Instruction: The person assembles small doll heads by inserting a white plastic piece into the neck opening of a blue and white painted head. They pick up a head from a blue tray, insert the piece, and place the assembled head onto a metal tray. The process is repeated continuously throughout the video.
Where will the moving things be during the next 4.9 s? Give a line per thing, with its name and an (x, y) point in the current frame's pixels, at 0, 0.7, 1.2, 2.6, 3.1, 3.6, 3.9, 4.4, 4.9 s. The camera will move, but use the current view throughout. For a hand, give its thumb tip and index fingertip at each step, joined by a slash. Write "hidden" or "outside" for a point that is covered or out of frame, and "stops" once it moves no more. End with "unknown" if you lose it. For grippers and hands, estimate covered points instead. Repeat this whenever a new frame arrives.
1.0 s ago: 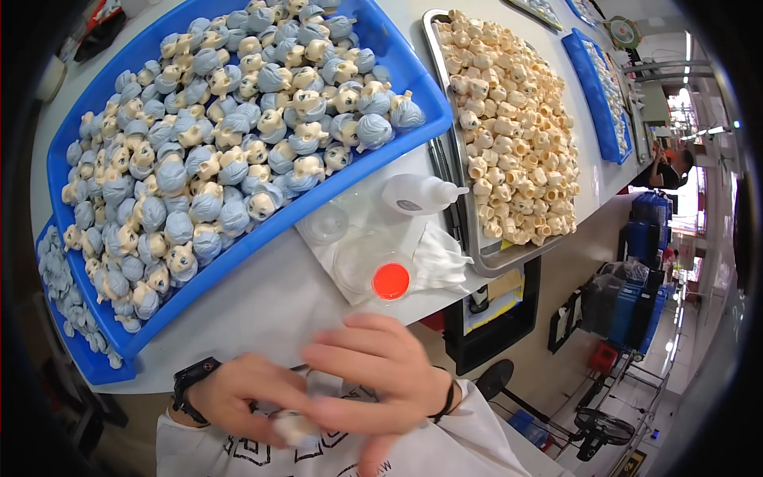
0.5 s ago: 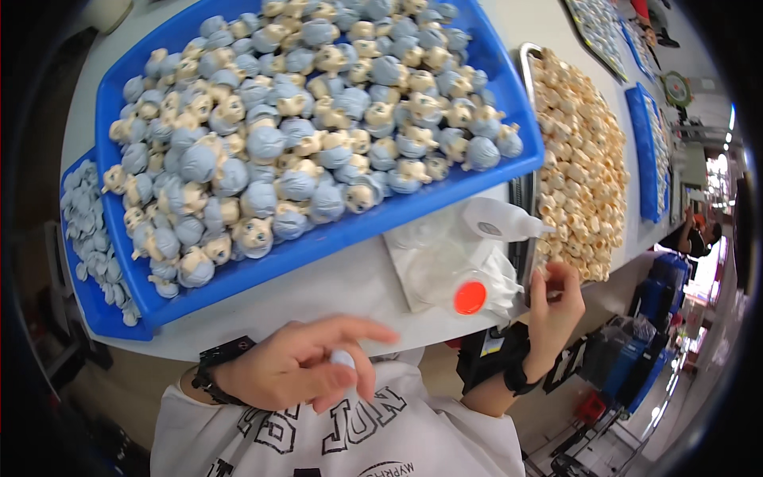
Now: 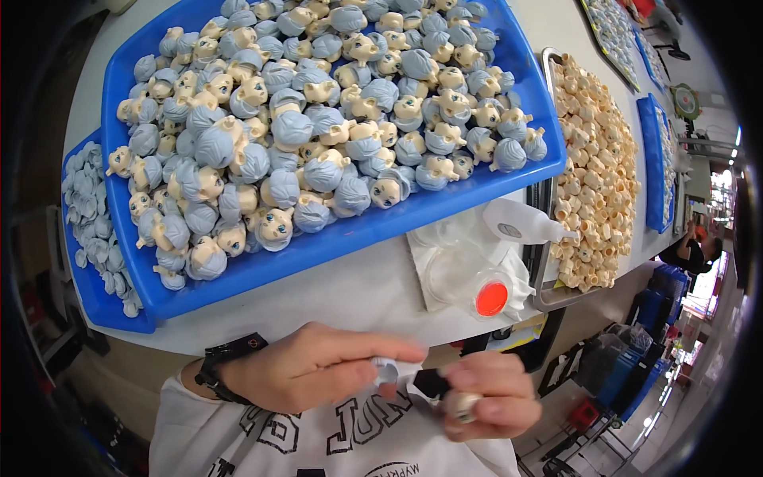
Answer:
cream doll head: (461, 408) (522, 330) (496, 314) (387, 388) (369, 397) (221, 303) (258, 199) stops
light blue hair piece: (384, 372) (370, 390) (356, 348) (366, 384) (355, 393) (233, 324) (237, 210) stops
light blue hair piece: hidden (327, 375) (328, 350) (314, 363) (320, 372) (337, 362) (350, 355) (367, 367) (379, 389)
cream doll head: hidden hidden hidden hidden hidden hidden hidden (577, 364) (446, 415)
left hand: (378, 386)/(409, 361) (368, 393)/(389, 380) (352, 369)/(380, 328) (363, 408)/(368, 348) (358, 417)/(366, 373) (230, 411)/(304, 323) (347, 380)/(363, 324) (358, 378)/(379, 347) (367, 404)/(389, 370)
right hand: (434, 420)/(482, 404) (503, 341)/(544, 312) (490, 330)/(508, 295) (365, 393)/(386, 356) (365, 403)/(387, 370) (499, 363)/(530, 331) (554, 270)/(562, 249) (560, 371)/(580, 349) (414, 427)/(420, 406)

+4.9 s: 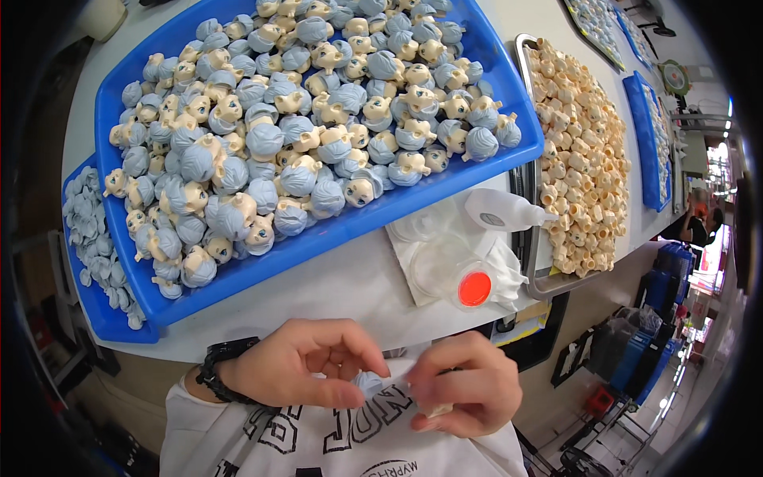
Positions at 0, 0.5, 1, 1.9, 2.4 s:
light blue hair piece: (370, 384) (368, 391) (364, 379) (361, 370) (365, 346)
cream doll head: (436, 408) (420, 407) (503, 318) (487, 301) (488, 301)
left hand: (358, 399)/(380, 365) (359, 409)/(377, 379) (356, 393)/(377, 364) (352, 383)/(366, 355) (352, 370)/(369, 325)
right hand: (407, 421)/(409, 399) (403, 411)/(392, 419) (497, 331)/(514, 306) (482, 322)/(494, 289) (481, 319)/(492, 287)

